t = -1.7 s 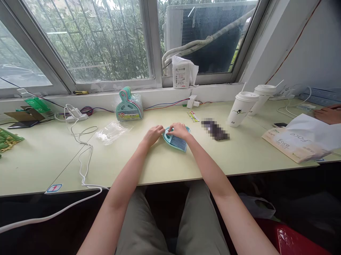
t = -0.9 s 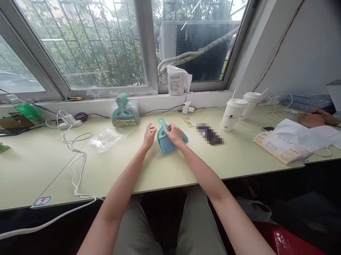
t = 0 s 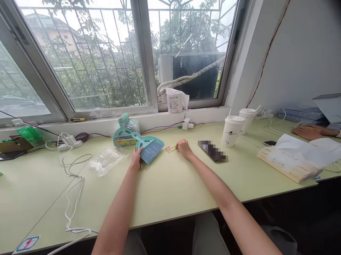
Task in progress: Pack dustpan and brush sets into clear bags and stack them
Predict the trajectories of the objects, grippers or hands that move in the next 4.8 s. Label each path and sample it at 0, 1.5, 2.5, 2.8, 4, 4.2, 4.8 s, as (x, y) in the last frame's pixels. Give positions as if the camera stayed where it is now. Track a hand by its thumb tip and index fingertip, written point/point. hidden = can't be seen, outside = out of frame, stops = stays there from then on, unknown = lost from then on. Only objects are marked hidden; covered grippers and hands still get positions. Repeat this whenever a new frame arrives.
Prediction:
teal dustpan: (149, 146) (164, 146) (167, 151) (166, 152) (168, 143) (171, 140) (168, 141)
teal hand brush with blue bristles: (149, 149) (163, 148) (165, 152) (165, 153) (167, 143) stops
clear plastic bag: (107, 161) (107, 161) (138, 154) (131, 156) (163, 136) stops
left hand: (144, 147)/(141, 145) (161, 152)/(157, 145) (147, 158)/(151, 155) (142, 156)/(146, 153) (161, 147)/(162, 145) (166, 148)/(168, 146) (160, 147)/(155, 143)

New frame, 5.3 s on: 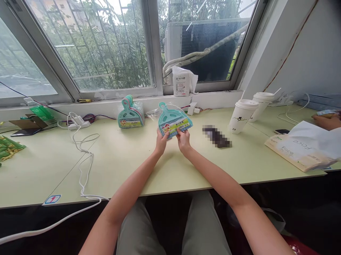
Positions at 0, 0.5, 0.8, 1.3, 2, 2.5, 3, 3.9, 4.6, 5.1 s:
teal dustpan: (173, 121) (170, 121) (174, 122) (169, 121) (170, 121) (159, 125) (162, 129) (172, 126) (128, 124) (127, 118)
teal hand brush with blue bristles: (172, 122) (169, 123) (172, 124) (168, 123) (169, 123) (159, 125) (162, 129) (172, 126) (128, 125) (127, 119)
colorful label card: (175, 127) (172, 128) (175, 131) (171, 128) (173, 128) (162, 129) (164, 133) (173, 132) (130, 132) (128, 125)
clear plastic bag: (168, 118) (168, 119) (172, 121) (169, 122) (170, 124) (159, 127) (162, 131) (172, 127) (128, 125) (126, 118)
left hand: (168, 130)/(164, 125) (168, 130)/(164, 125) (170, 133)/(167, 125) (167, 131)/(164, 124) (166, 129)/(166, 126) (156, 130)/(157, 128) (158, 133)/(159, 132) (165, 137)/(159, 126) (120, 134)/(120, 134) (119, 125)/(116, 120)
right hand: (177, 127)/(180, 124) (178, 126)/(178, 125) (184, 123)/(185, 124) (177, 126)/(179, 123) (176, 127)/(179, 124) (175, 133)/(175, 130) (177, 129)/(178, 129) (180, 129)/(184, 128) (141, 130)/(141, 128) (138, 123)/(139, 113)

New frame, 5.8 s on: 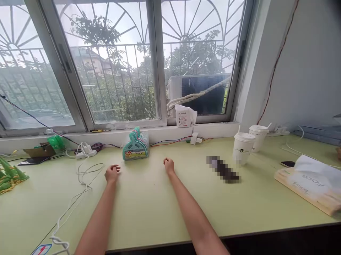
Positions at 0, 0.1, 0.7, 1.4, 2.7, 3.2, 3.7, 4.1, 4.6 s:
teal dustpan: (135, 149) (135, 149) (135, 149) (135, 149) (166, 160) (167, 166) (172, 160) (162, 162) (169, 165)
teal hand brush with blue bristles: (135, 149) (135, 149) (135, 149) (136, 150) (166, 161) (166, 167) (170, 161) (161, 165) (169, 168)
colorful label card: (135, 154) (135, 154) (135, 154) (136, 155) (171, 166) (172, 168) (176, 164) (174, 169) (200, 165)
clear plastic bag: (135, 149) (135, 149) (135, 149) (135, 149) (166, 162) (161, 164) (122, 172) (125, 172) (125, 172)
left hand: (116, 168)/(119, 166) (119, 170)/(122, 168) (123, 172)/(126, 171) (128, 154)/(123, 152) (165, 167)/(160, 160) (146, 163)/(148, 162) (143, 157)/(143, 156) (151, 159)/(154, 160) (161, 160)/(164, 162)
right hand: (166, 163)/(161, 164) (166, 166)/(161, 167) (164, 171)/(159, 174) (164, 171)/(160, 174) (175, 162)/(177, 162) (175, 167)/(176, 162) (178, 164)/(180, 160) (176, 168)/(176, 169) (181, 159)/(177, 161)

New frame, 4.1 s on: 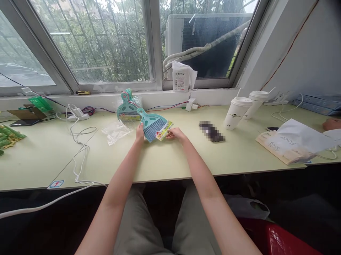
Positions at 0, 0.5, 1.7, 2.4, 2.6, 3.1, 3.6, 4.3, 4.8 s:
teal dustpan: (153, 125) (160, 127) (155, 136) (173, 137) (172, 138) (171, 138) (171, 139) (156, 126) (147, 125)
teal hand brush with blue bristles: (152, 127) (160, 130) (187, 138) (172, 138) (171, 139) (170, 139) (170, 139) (156, 128) (146, 127)
colorful label card: (164, 130) (189, 126) (189, 126) (189, 126) (189, 126) (189, 126) (189, 126) (185, 125) (167, 133)
left hand: (142, 122)/(145, 123) (151, 123)/(155, 124) (144, 131)/(144, 132) (156, 133)/(158, 129) (156, 134)/(161, 132) (157, 135)/(160, 136) (157, 135)/(160, 135) (153, 128)/(151, 126) (143, 126)/(141, 126)
right hand: (167, 130)/(167, 131) (172, 122)/(168, 124) (180, 131)/(182, 129) (165, 134)/(166, 132) (163, 135)/(164, 134) (162, 135)/(163, 134) (163, 136)/(164, 135) (184, 131)/(180, 127) (171, 134)/(166, 135)

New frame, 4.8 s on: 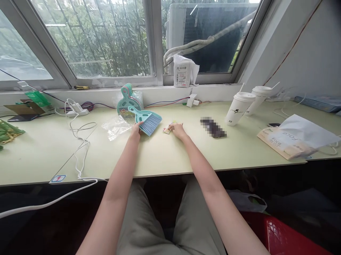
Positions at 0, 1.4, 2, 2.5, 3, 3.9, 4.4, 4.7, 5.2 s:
teal dustpan: (148, 120) (157, 119) (164, 121) (162, 125) (163, 122) (164, 113) (165, 113) (160, 115) (161, 116)
teal hand brush with blue bristles: (147, 123) (156, 120) (163, 121) (161, 125) (161, 123) (164, 114) (165, 114) (160, 116) (161, 117)
colorful label card: (169, 129) (162, 122) (168, 122) (166, 125) (165, 123) (168, 117) (169, 117) (164, 119) (166, 120)
clear plastic bag: (117, 127) (117, 127) (117, 127) (132, 127) (151, 113) (159, 106) (160, 106) (155, 109) (155, 111)
left hand: (144, 122)/(141, 121) (157, 125)/(153, 118) (132, 122)/(125, 119) (145, 127)/(144, 124) (153, 126)/(157, 122) (159, 117)/(161, 115) (151, 113)/(142, 108) (157, 120)/(157, 120) (158, 123)/(161, 121)
right hand: (172, 130)/(167, 130) (164, 121)/(168, 116) (168, 123)/(170, 121) (168, 126)/(169, 123) (165, 124)/(167, 122) (167, 120)/(170, 118) (169, 118)/(171, 116) (162, 120)/(166, 118) (164, 121)/(167, 119)

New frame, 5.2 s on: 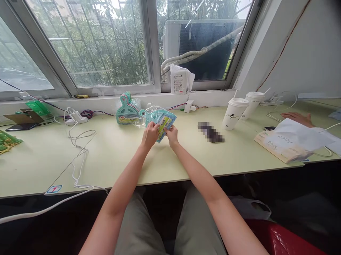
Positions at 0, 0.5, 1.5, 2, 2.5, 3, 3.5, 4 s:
teal dustpan: (159, 123) (160, 123) (154, 124) (164, 118) (165, 117) (155, 121) (157, 128) (161, 128)
teal hand brush with blue bristles: (159, 123) (160, 124) (154, 124) (164, 119) (165, 118) (155, 122) (157, 128) (161, 128)
clear plastic bag: (153, 118) (153, 119) (151, 123) (164, 120) (165, 119) (157, 124) (157, 129) (162, 129)
left hand: (156, 129)/(159, 127) (155, 131)/(160, 124) (161, 131)/(166, 123) (162, 125)/(163, 122) (162, 126)/(165, 123) (152, 129)/(151, 124) (153, 133)/(153, 132) (154, 127)/(155, 128)
right hand: (162, 127)/(165, 125) (163, 127)/(165, 126) (160, 129)/(161, 125) (168, 123)/(170, 122) (168, 124)/(170, 121) (170, 125)/(169, 126) (169, 125)/(169, 127) (171, 130)/(171, 125)

